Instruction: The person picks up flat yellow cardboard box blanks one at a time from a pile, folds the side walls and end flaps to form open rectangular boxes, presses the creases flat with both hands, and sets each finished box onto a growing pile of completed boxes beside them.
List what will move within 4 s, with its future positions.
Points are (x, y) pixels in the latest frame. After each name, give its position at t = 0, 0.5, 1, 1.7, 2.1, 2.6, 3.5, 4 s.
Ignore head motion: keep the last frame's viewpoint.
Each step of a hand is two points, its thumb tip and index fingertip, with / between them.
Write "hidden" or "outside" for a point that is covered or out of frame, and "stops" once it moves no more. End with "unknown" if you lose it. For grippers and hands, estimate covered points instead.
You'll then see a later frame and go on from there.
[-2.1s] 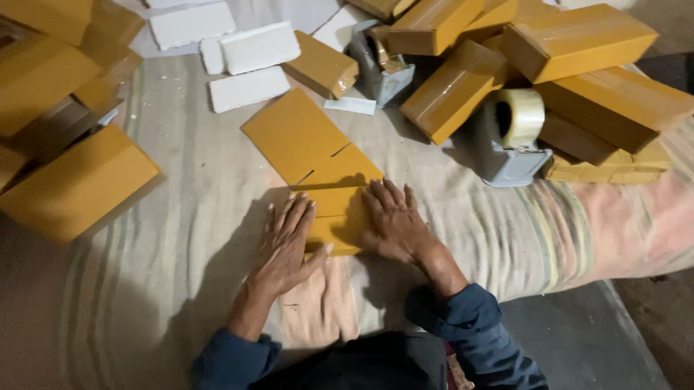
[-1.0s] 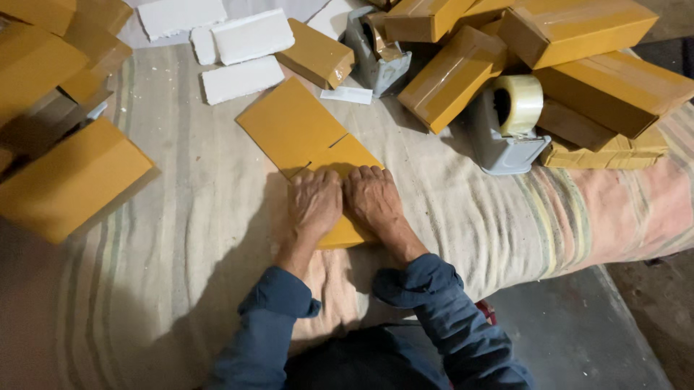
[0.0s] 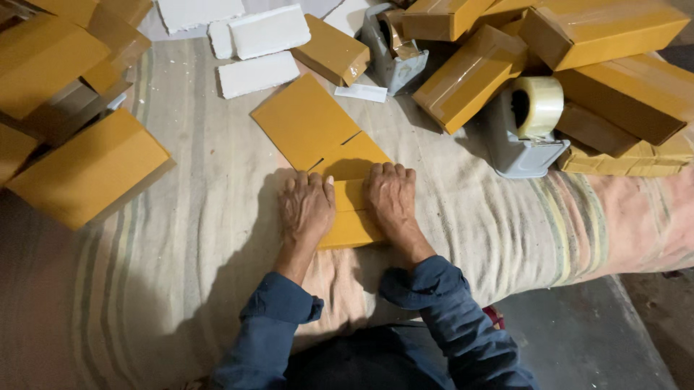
left hand: (329, 181)/(316, 185) (313, 177)/(305, 181) (316, 176)/(313, 180) (313, 174)/(309, 179) (314, 179)/(309, 181) (311, 174)/(307, 178) (353, 252)/(342, 192) (339, 250)/(325, 192)
right hand: (370, 178)/(377, 177) (342, 184)/(352, 187) (322, 178)/(333, 182) (319, 185)/(327, 186) (367, 178)/(375, 180) (328, 191)/(334, 189) (361, 250)/(364, 178) (358, 249)/(365, 178)

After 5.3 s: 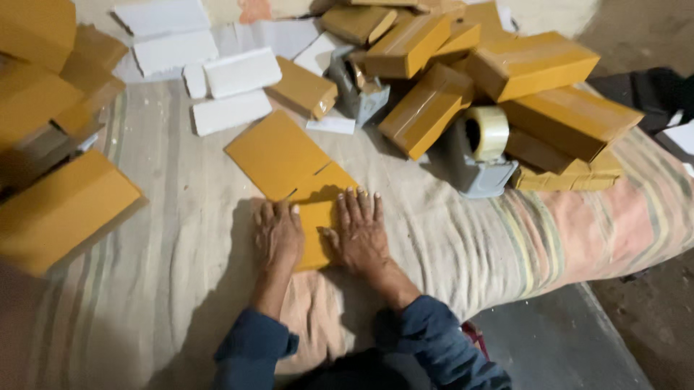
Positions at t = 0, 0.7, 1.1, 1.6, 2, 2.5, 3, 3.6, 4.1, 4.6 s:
yellow cardboard box: (318, 234) (320, 239) (318, 238) (325, 235) (339, 234) (349, 253) hidden hidden hidden hidden
yellow cardboard box blank: (290, 163) (290, 163) (290, 163) (290, 163) (290, 163) (290, 163) (290, 163) (292, 177) (325, 202) (314, 209)
left hand: (296, 209)/(287, 203) (293, 214)/(285, 213) (284, 213)/(278, 214) (310, 222)/(265, 205) (309, 233)/(281, 216) (322, 267)/(287, 231) outside (276, 198)/(282, 201) (326, 230)/(333, 244) (198, 213)/(207, 196)
right hand: (325, 227)/(342, 193) (340, 206)/(352, 205) (297, 211)/(312, 211) (337, 249)/(360, 209) (370, 241)/(394, 205) (401, 233)/(387, 220) (398, 236)/(378, 230) (361, 245)/(362, 232) (371, 224)/(381, 209) (391, 215)/(385, 201)

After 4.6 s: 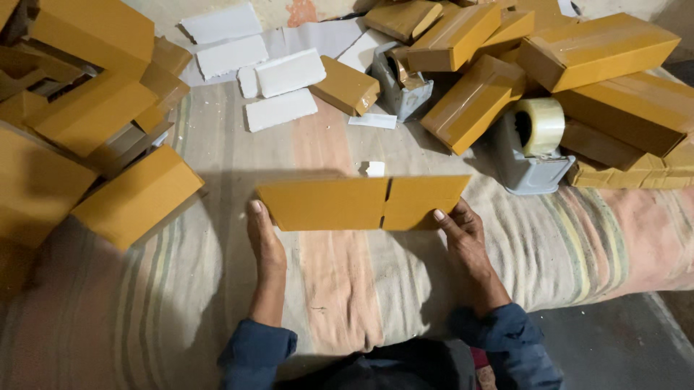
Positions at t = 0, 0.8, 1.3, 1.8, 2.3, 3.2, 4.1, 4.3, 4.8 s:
yellow cardboard box blank: (361, 203) (376, 212) (359, 210) (357, 213) (358, 212) (361, 212) (363, 218) (362, 218) (369, 218)
left hand: (252, 205)/(259, 190) (365, 233)/(337, 200) (352, 231)/(324, 222) (328, 225)/(305, 194) (322, 224)/(310, 198) (340, 209)/(298, 165) (317, 206)/(317, 185) (324, 213)/(316, 189) (365, 191)/(355, 182)
right hand: (436, 211)/(431, 197) (399, 282)/(446, 192) (383, 229)/(416, 168) (385, 230)/(386, 209) (398, 176)/(370, 171) (401, 206)/(432, 167) (322, 216)/(326, 182) (347, 207)/(357, 177) (379, 201)/(391, 174)

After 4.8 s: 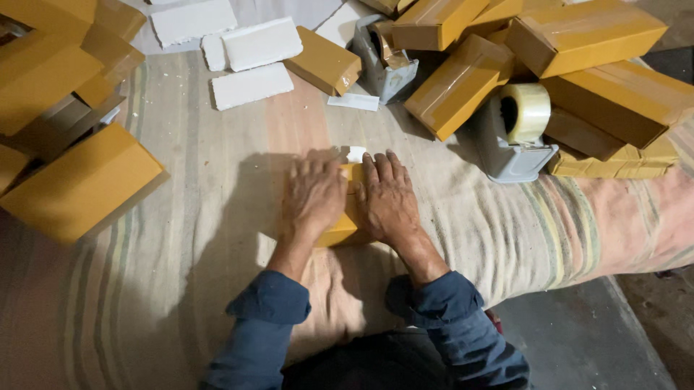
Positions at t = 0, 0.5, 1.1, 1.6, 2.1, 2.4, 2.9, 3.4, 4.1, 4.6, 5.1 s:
left hand: (342, 173)/(331, 164) (307, 170)/(297, 174) (310, 170)/(299, 171) (349, 245)/(334, 179) (312, 232)/(312, 182) (318, 227)/(315, 172) (293, 166)/(317, 176) (297, 169)/(303, 158) (302, 187)/(300, 170) (303, 197)/(314, 180) (308, 204)/(306, 186)
right hand: (357, 184)/(369, 156) (323, 178)/(331, 170) (334, 180)/(341, 161) (351, 183)/(363, 161) (370, 228)/(368, 184) (379, 172)/(372, 168) (404, 218)/(400, 131) (372, 182)/(371, 164) (374, 183)/(372, 172) (375, 195)/(371, 201) (400, 172)/(372, 175)

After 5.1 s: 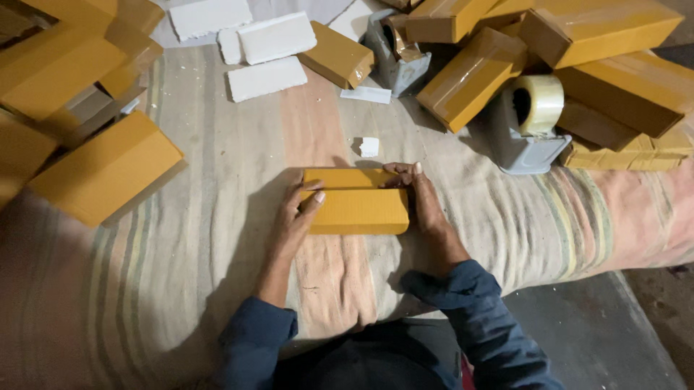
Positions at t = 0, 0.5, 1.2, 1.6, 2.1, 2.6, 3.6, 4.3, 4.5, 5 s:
yellow cardboard box blank: (354, 202) (349, 204) (349, 208) (351, 210) (350, 209) (354, 209) (349, 207) (346, 205) (352, 204) (370, 218)
left hand: (321, 196)/(319, 178) (297, 192)/(289, 171) (362, 173)/(358, 174) (340, 174)/(328, 175) (336, 180)/(329, 178) (331, 176)/(326, 176) (333, 247)/(322, 191) (324, 201)/(302, 181) (333, 190)/(307, 178) (343, 215)/(317, 184)
right hand: (415, 164)/(386, 167) (298, 204)/(304, 167) (363, 191)/(376, 177) (367, 193)/(374, 178) (372, 190)/(378, 178) (372, 183)/(379, 176) (370, 244)/(388, 182) (374, 219)/(386, 179) (384, 232)/(397, 194) (320, 197)/(337, 193)

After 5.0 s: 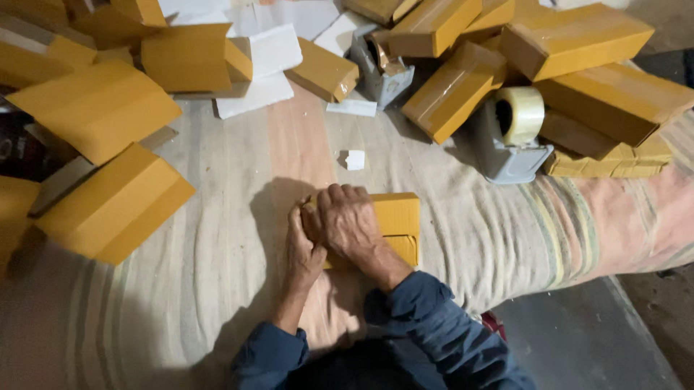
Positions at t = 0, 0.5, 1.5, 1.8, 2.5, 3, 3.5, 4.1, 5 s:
left hand: (334, 227)/(307, 196) (326, 223)/(309, 199) (319, 201)/(307, 188) (302, 198)/(301, 195) (303, 204)/(301, 200) (323, 210)/(304, 199) (323, 217)/(307, 195) (326, 234)/(309, 196) (310, 167)/(287, 121)
right hand: (310, 209)/(327, 205) (358, 199)/(368, 202) (362, 200)/(384, 168) (314, 210)/(320, 179) (311, 212)/(317, 180) (377, 205)/(389, 178) (403, 211)/(411, 183) (429, 213)/(415, 189) (380, 238)/(382, 220)

